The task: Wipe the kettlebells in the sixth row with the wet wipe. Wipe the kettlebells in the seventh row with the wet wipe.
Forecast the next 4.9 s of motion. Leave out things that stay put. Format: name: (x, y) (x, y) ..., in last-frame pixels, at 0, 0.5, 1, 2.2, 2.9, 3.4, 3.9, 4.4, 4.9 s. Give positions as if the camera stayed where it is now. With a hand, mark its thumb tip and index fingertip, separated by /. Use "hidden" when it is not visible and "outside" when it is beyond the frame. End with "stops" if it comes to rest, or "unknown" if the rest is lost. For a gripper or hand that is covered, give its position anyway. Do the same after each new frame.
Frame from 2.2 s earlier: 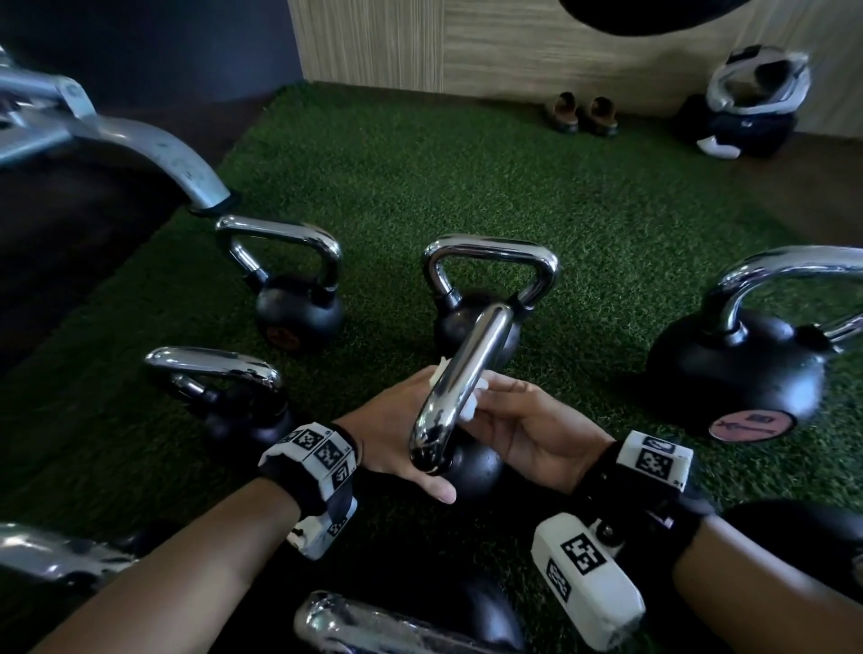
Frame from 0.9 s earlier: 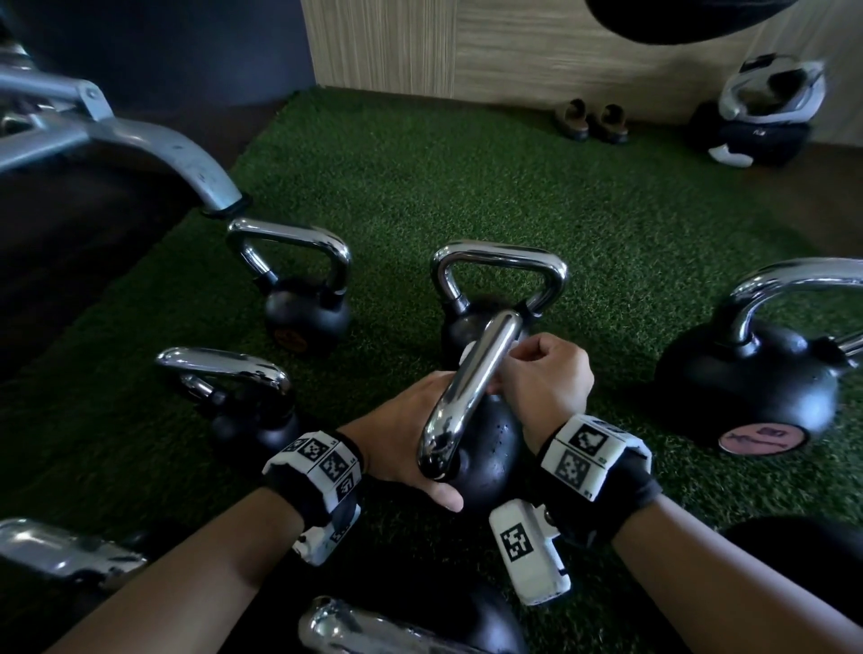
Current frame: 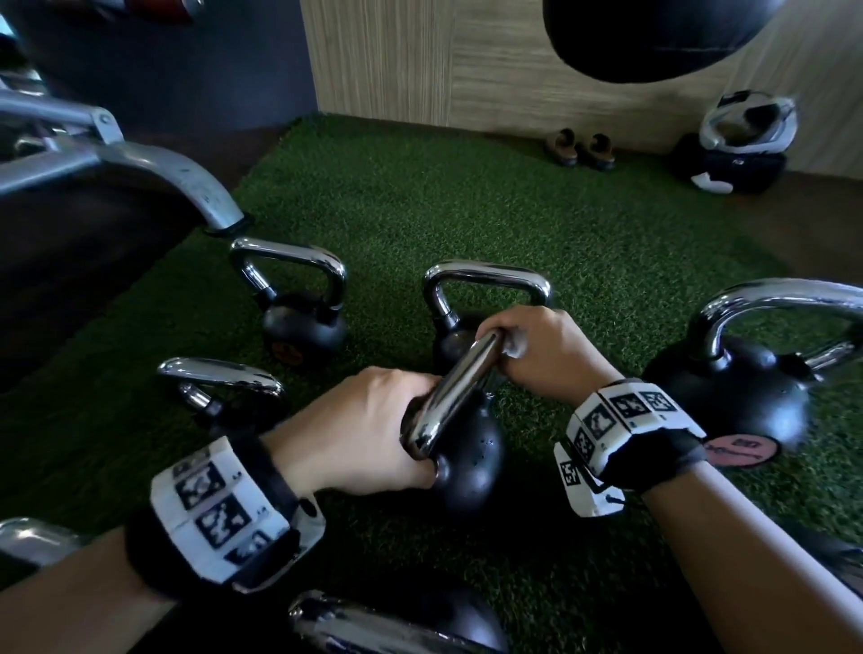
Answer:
white wet wipe: (514, 342) (584, 419) (603, 395) outside outside outside outside outside outside
black kettlebell with chrome handle: (454, 429) (455, 440) (447, 446) stops
black kettlebell with chrome handle: (405, 623) (405, 623) (405, 623) outside outside outside outside outside outside
left hand: (446, 472)/(441, 428) (391, 398)/(443, 346) (311, 396)/(360, 353) outside/(388, 616) outside/(388, 592) outside/(392, 597) outside/(389, 597) (286, 597)/(316, 542) outside/(481, 603)
right hand: (495, 358)/(474, 341) (531, 444)/(540, 410) (573, 436)/(556, 395) outside/(472, 611) outside/(465, 647) outside outside outside outside

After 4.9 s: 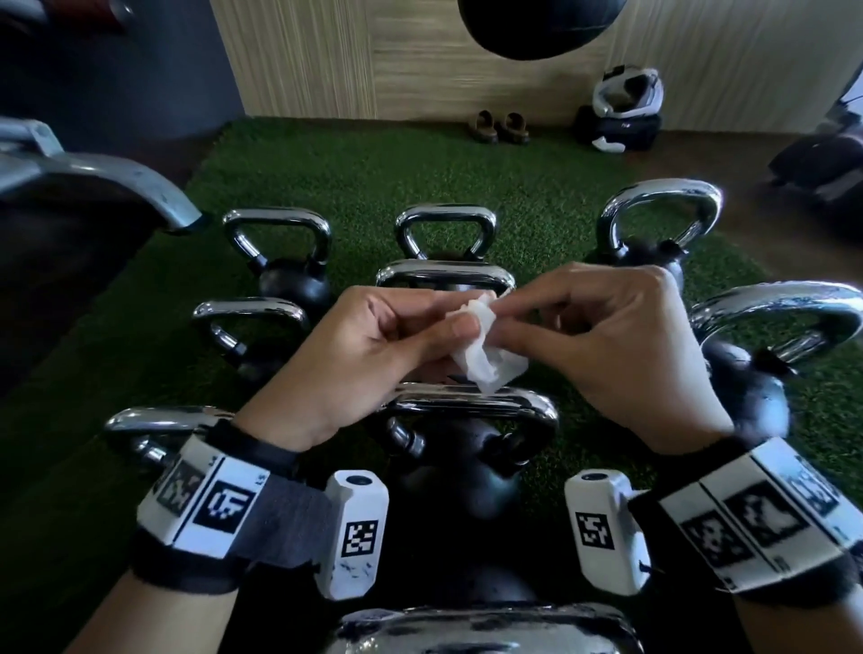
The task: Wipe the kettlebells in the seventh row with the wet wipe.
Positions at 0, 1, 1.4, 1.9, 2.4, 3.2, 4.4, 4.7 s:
white wet wipe: (483, 347) (429, 396) (360, 416) (389, 469) (434, 414) (440, 360) (472, 520) (470, 511)
black kettlebell with chrome handle: (462, 450) (465, 452) (457, 451) (461, 451) (471, 444) (469, 443) (472, 436) (468, 436)
left hand: (467, 331)/(491, 298) (425, 394)/(428, 366) (360, 413)/(356, 390) (391, 461)/(386, 446) (439, 394)/(439, 383) (442, 363)/(437, 337) (476, 515)/(464, 505) (468, 513)/(466, 505)
right hand: (488, 329)/(497, 305) (497, 467)/(497, 435) (495, 468)/(498, 437) (494, 470)/(496, 433) (523, 535)/(486, 494) (469, 460)/(475, 411) (475, 463)/(472, 417) (468, 466)/(473, 416)

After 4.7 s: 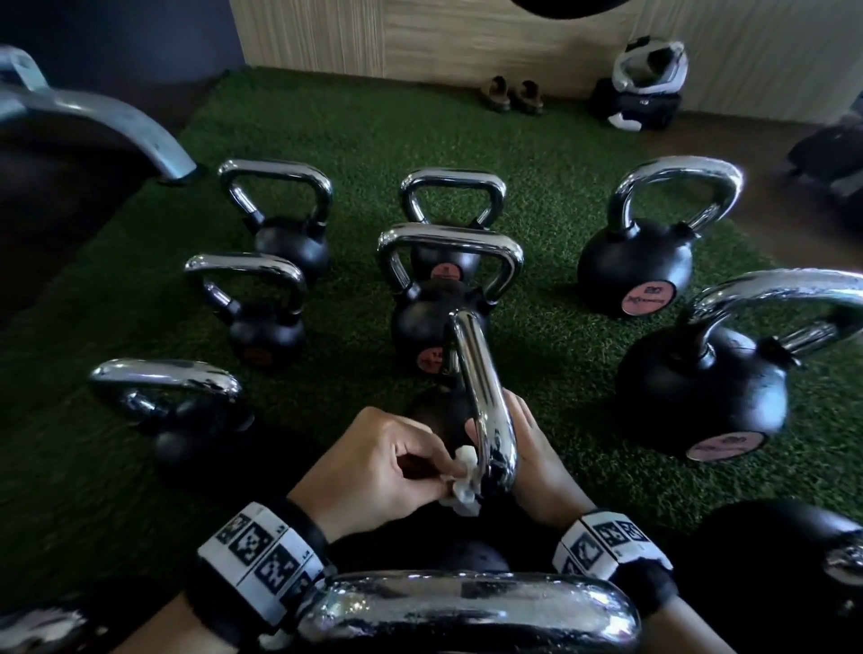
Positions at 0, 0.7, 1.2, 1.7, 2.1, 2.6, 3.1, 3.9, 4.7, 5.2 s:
white wet wipe: (464, 481) (478, 326) (520, 358) (495, 364) (491, 346) (499, 318) (492, 339) (476, 400) (465, 461) (469, 453)
black kettlebell with chrome handle: (465, 409) (475, 417) (473, 420) (475, 412) (469, 405) (470, 394) (465, 391) (459, 384) (454, 402) (451, 415)
left hand: (462, 483)/(461, 475) (456, 334)/(466, 313) (462, 514)/(440, 365) (489, 494)/(463, 355) (474, 481)/(475, 370) (469, 461)/(469, 364) (469, 451)/(470, 372) (461, 442)/(465, 378) unknown
right hand: (464, 438)/(471, 388) (482, 351)/(487, 302) (518, 355)/(523, 328) (487, 359)/(491, 341) (480, 340)/(487, 323) (491, 314)/(492, 294) (495, 331)/(481, 313) (464, 397)/(472, 378) (449, 444)/(442, 443) (462, 436)/(439, 417)

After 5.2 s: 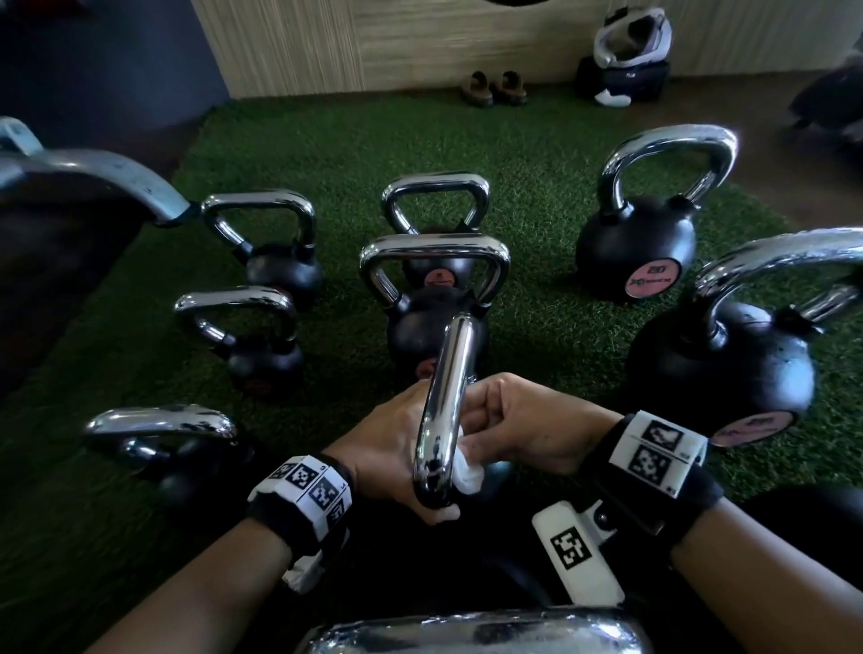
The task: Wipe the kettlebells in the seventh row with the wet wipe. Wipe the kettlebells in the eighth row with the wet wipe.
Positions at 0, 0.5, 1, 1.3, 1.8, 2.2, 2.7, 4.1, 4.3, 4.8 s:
white wet wipe: (467, 469) (469, 432) (477, 358) (480, 369) (485, 388) (489, 405) (466, 439) (573, 351) (603, 385) outside
black kettlebell with chrome handle: (448, 429) (450, 428) (453, 428) (453, 428) (455, 430) (449, 426) (444, 426) (442, 408) stops
black kettlebell with chrome handle: (472, 634) (472, 634) (472, 634) (472, 634) (472, 634) (472, 634) (472, 634) (472, 634) (472, 634) outside
left hand: (459, 513)/(481, 388) (469, 513)/(481, 401) (463, 509)/(478, 383) (462, 511)/(477, 376) (460, 510)/(470, 376) (404, 417)/(446, 359) (479, 350)/(477, 347) (377, 388)/(369, 371) (343, 420)/(353, 365) outside
right hand: (457, 453)/(433, 434) (453, 419)/(433, 388) (455, 375)/(487, 352) (462, 355)/(493, 346) (459, 373)/(483, 359) (475, 388)/(485, 409) (388, 431)/(424, 442) (538, 352)/(527, 340) (577, 382)/(554, 357) outside/(524, 595)

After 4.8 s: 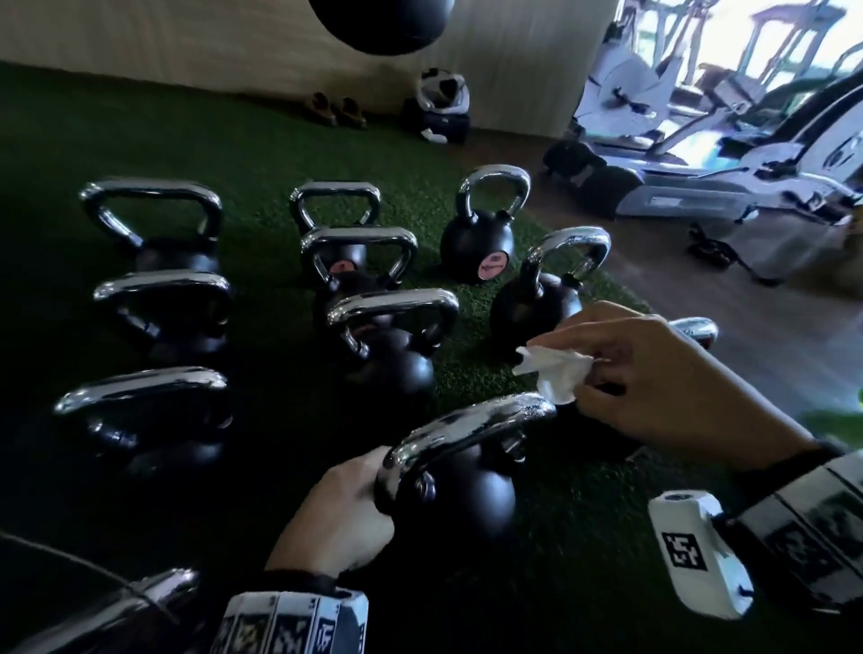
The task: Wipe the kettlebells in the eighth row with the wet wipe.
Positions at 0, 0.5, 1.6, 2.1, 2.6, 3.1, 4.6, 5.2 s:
white wet wipe: (554, 371) (488, 412) (536, 444) (541, 535) (531, 451) (443, 432) (409, 388) (419, 390)
black kettlebell with chrome handle: (456, 475) (460, 491) (473, 488) (490, 483) (482, 480) (459, 481) (467, 466) (445, 458)
left hand: (394, 505)/(428, 476) (478, 539)/(440, 484) (492, 527)/(422, 492) (525, 504)/(554, 518) (523, 459)/(513, 425) (442, 423)/(436, 403) (414, 397)/(406, 389) (416, 388)/(409, 374)
right hand: (570, 387)/(525, 350) (524, 416)/(490, 393) (534, 437)/(516, 430) (547, 547)/(555, 525) (528, 471)/(541, 429) (487, 456)/(493, 447) (512, 534)/(494, 506) (449, 462)/(438, 417)

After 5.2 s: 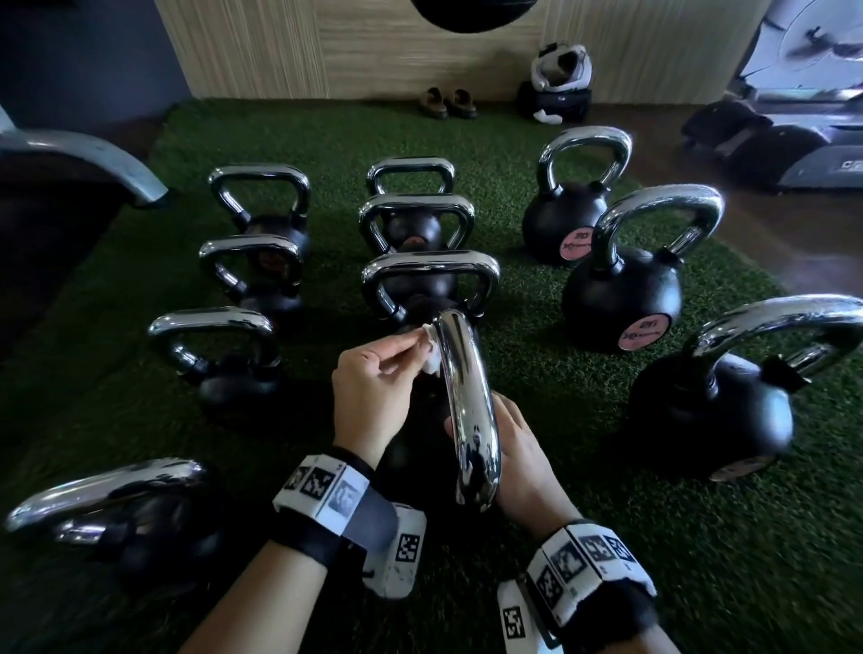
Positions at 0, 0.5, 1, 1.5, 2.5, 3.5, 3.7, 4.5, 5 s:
white wet wipe: (430, 348) (443, 328) (460, 446) (443, 478) (473, 397) (472, 367) (476, 362) (480, 338) (465, 428)
black kettlebell with chrome handle: (456, 425) (456, 424) (460, 423) (453, 423) (469, 459) (456, 429) (456, 429) (453, 429) (446, 431)
left hand: (425, 345)/(423, 332) (439, 325)/(430, 316) (457, 466)/(453, 438) (450, 518)/(450, 487) (471, 412)/(460, 405) (474, 487)/(454, 394) (478, 495)/(456, 393) (480, 484)/(446, 401) (469, 502)/(460, 417)
right hand: (455, 427)/(459, 384) (458, 429)/(462, 387) (454, 435)/(460, 393) (455, 428)/(464, 393) (469, 426)/(477, 394) (473, 376)/(480, 369) (476, 361)/(477, 354) (493, 333)/(482, 310) (470, 430)/(471, 418)

